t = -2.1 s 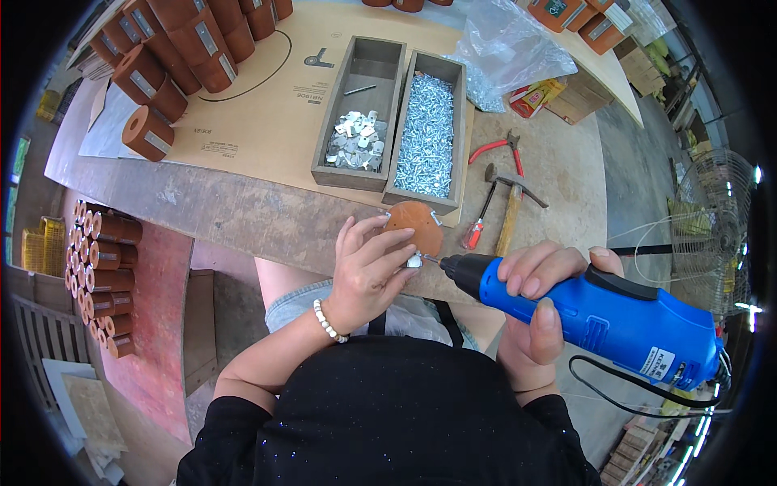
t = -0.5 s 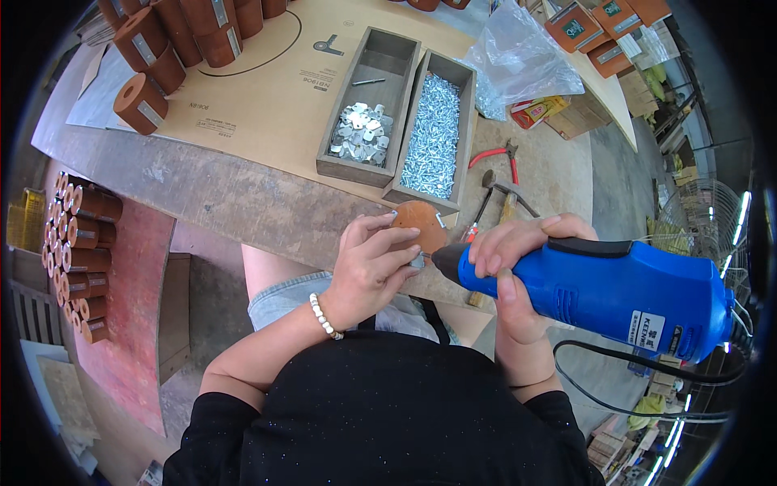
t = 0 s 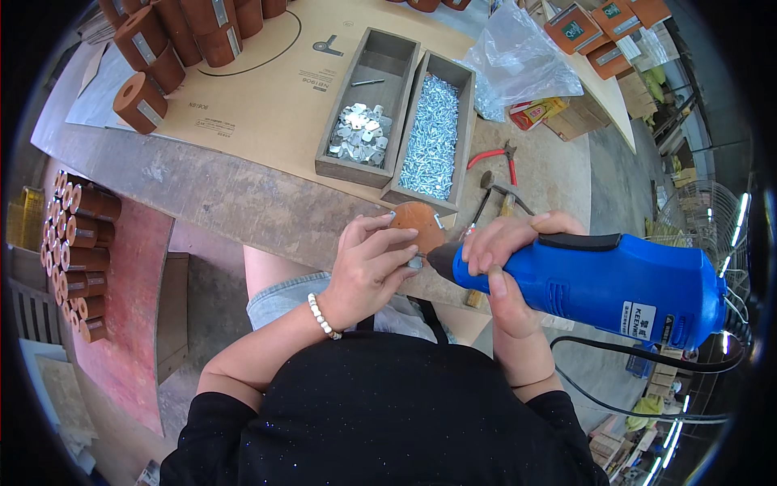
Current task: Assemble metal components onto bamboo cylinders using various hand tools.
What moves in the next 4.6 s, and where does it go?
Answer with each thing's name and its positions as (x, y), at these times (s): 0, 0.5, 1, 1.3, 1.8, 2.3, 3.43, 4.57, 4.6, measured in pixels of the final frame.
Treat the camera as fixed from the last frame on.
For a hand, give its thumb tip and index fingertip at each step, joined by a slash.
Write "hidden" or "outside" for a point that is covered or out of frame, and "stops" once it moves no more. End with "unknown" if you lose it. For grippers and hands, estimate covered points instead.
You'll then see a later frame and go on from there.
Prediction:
blue electric screwdriver: (585, 282) (586, 269) (622, 318) (621, 325) (619, 335) (624, 324) (632, 344) (619, 331) (619, 331)
brown bamboo cylinder: (418, 228) (416, 225) (401, 232) (408, 243) (400, 234) stops
small metal plate: (415, 262) (413, 257) (377, 246) (384, 239) (376, 223) stops
small silver screw: hidden hidden hidden hidden hidden hidden (465, 277) (492, 267) (492, 267)
left hand: (405, 272)/(412, 251) (414, 275)/(411, 230) (399, 266)/(424, 190) (403, 275)/(452, 209) (417, 168)/(420, 163) (430, 166)/(430, 163) (461, 280)/(463, 272) (337, 126)/(341, 127) (339, 125)/(344, 125)
right hand: (482, 268)/(535, 217) (493, 270)/(547, 196) (609, 318)/(651, 265) (610, 324)/(646, 276) (605, 335)/(641, 287) (612, 326)/(645, 277) (616, 357)/(662, 297) (616, 337)/(652, 289) (617, 338)/(653, 289)

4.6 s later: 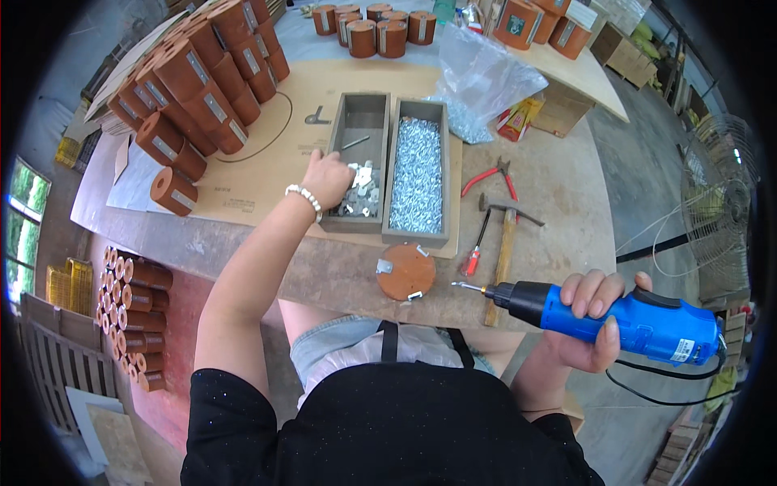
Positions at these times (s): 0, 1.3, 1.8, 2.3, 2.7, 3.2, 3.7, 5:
blue electric screwdriver: (613, 320) (571, 305) (547, 307) (539, 308) (539, 304) (533, 307) (524, 298) (494, 284)
brown bamboo cylinder: (406, 272) (413, 268) (416, 268) (418, 268) (419, 268) (420, 268) (422, 268) (428, 269)
small silver screw: (456, 283) (414, 288) (401, 283) (399, 285) (398, 284) hidden hidden hidden
left hand: (339, 187)/(344, 186) (413, 305)/(409, 284) stops
right hand: (609, 327)/(648, 261) (556, 317)/(601, 234) (491, 315)/(547, 237) (488, 320)/(540, 245) (486, 315)/(541, 237) (469, 313)/(519, 238) (452, 304)/(489, 238) (424, 298)/(451, 232)

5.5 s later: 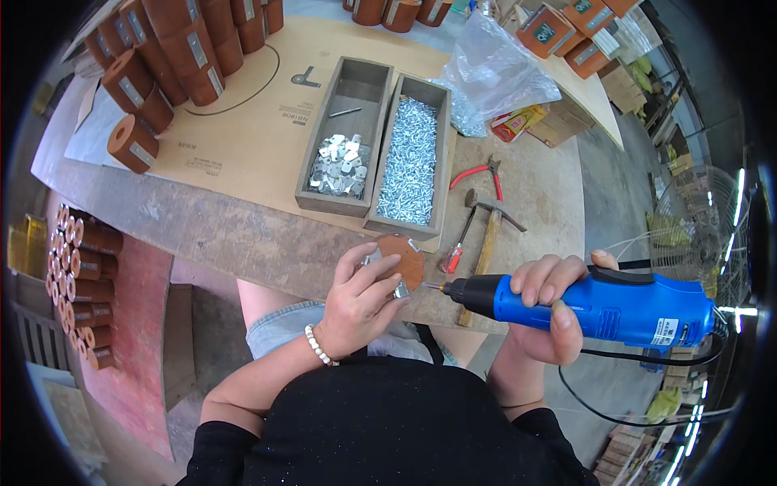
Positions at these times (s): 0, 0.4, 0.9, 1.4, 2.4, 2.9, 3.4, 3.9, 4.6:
blue electric screwdriver: (589, 305) (606, 340) (615, 360) (615, 366) (618, 356) (616, 368) (604, 384) (602, 389) (613, 357)
small metal plate: (373, 255) (380, 248) (390, 239) (403, 237) stops
small metal plate: (401, 289) (393, 284) (367, 274) (369, 261) stops
small silver screw: hidden hidden hidden hidden hidden hidden (439, 247) (456, 264) (480, 277)
left hand: (400, 303)/(395, 282) (403, 293)/(388, 231) (385, 299)/(405, 211) (404, 193)/(411, 178) (420, 189)/(399, 180) (430, 208)/(444, 226) (432, 220)/(446, 234) (451, 247)/(459, 254) (341, 144)/(346, 134)
right hand: (563, 310)/(612, 240) (576, 349)/(624, 281) (595, 364)/(638, 310) (595, 369)/(642, 310) (602, 359)/(647, 300) (607, 388)/(663, 331) (569, 396)/(648, 352) (573, 405)/(647, 355) (617, 374)/(667, 322)

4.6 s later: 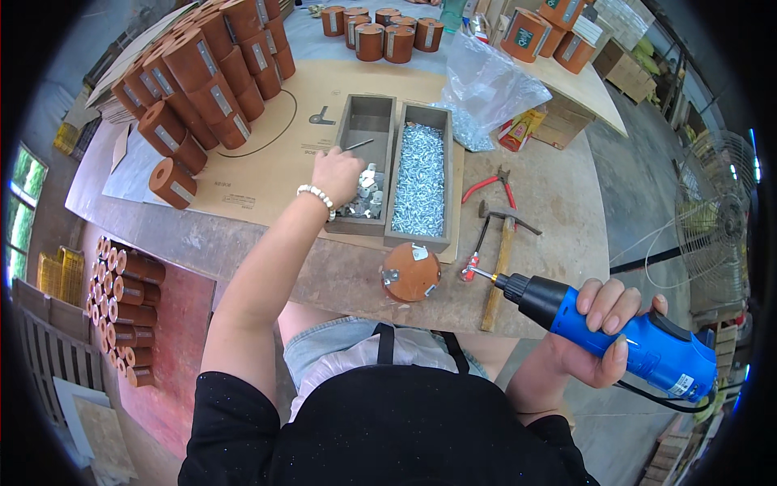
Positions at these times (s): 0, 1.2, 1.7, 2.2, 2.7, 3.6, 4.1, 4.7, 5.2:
blue electric screwdriver: (614, 334) (605, 331) (575, 326) (540, 316) (539, 320) (526, 332) (517, 321) (501, 316) (499, 317)
small silver screw: (470, 269) (475, 274) (433, 287) (398, 286) (400, 289) (391, 293) (386, 290) stops
left hand: (357, 174)/(361, 164) (420, 301)/(421, 283) (399, 311)/(400, 293) (403, 310)/(401, 292) (404, 311)/(402, 292) (407, 306)/(409, 292) (407, 303)/(409, 290) (411, 310)/(408, 291) (408, 310)/(405, 290)
right hand: (620, 351)/(671, 290) (614, 346)/(661, 289) (574, 346)/(631, 273) (502, 327)/(555, 252) (500, 332)/(556, 263) (481, 343)/(544, 277) (473, 330)/(539, 252) (458, 326)/(526, 239) (465, 326)/(534, 231)

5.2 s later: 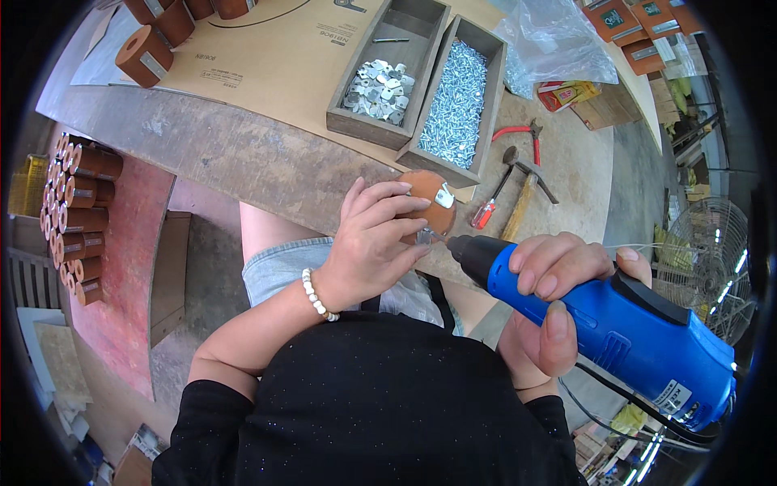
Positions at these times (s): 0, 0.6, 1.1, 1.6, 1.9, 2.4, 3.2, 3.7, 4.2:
blue electric screwdriver: (597, 321) (602, 320) (607, 311) (605, 301) (605, 292) (602, 280) (591, 258) (623, 282) (638, 290)
right hand: (554, 321)/(653, 235) (551, 321)/(649, 233) (534, 302)/(635, 218) (533, 293)/(630, 208) (525, 281)/(610, 214) (524, 270)/(598, 210) (503, 262)/(579, 194) (493, 254)/(557, 184) (568, 270)/(623, 194)

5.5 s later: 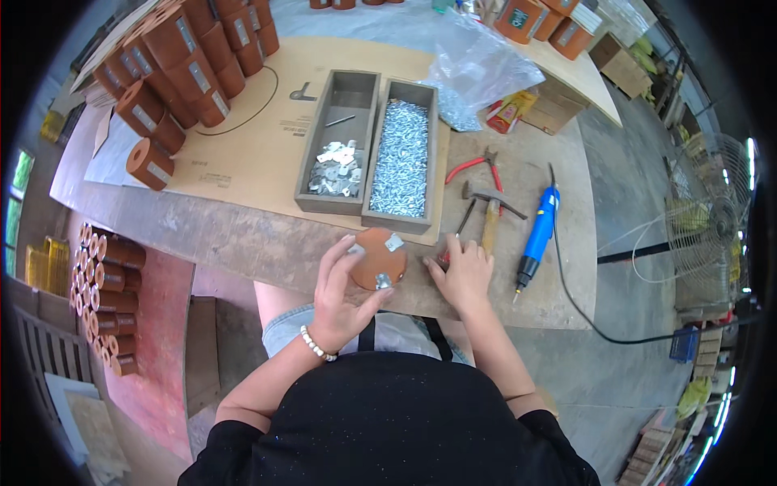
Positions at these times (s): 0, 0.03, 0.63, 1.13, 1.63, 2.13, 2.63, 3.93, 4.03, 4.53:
red-handled screwdriver: (458, 236) (455, 237) (443, 266) (346, 259) (327, 259) (314, 258) (272, 260) (317, 241) (321, 242) (439, 220)
left hand: (385, 290)/(363, 254) (385, 290)/(361, 252) (379, 291)/(360, 258) (383, 296)/(377, 271) stops
right hand: (436, 262)/(449, 243) (435, 261)/(448, 244) (509, 257)/(508, 239) (463, 266)/(441, 256) (468, 275)/(423, 265) (447, 264)/(417, 274) (413, 277)/(394, 278) (391, 276)/(400, 275) (403, 271)/(410, 271) (529, 195)/(517, 200)

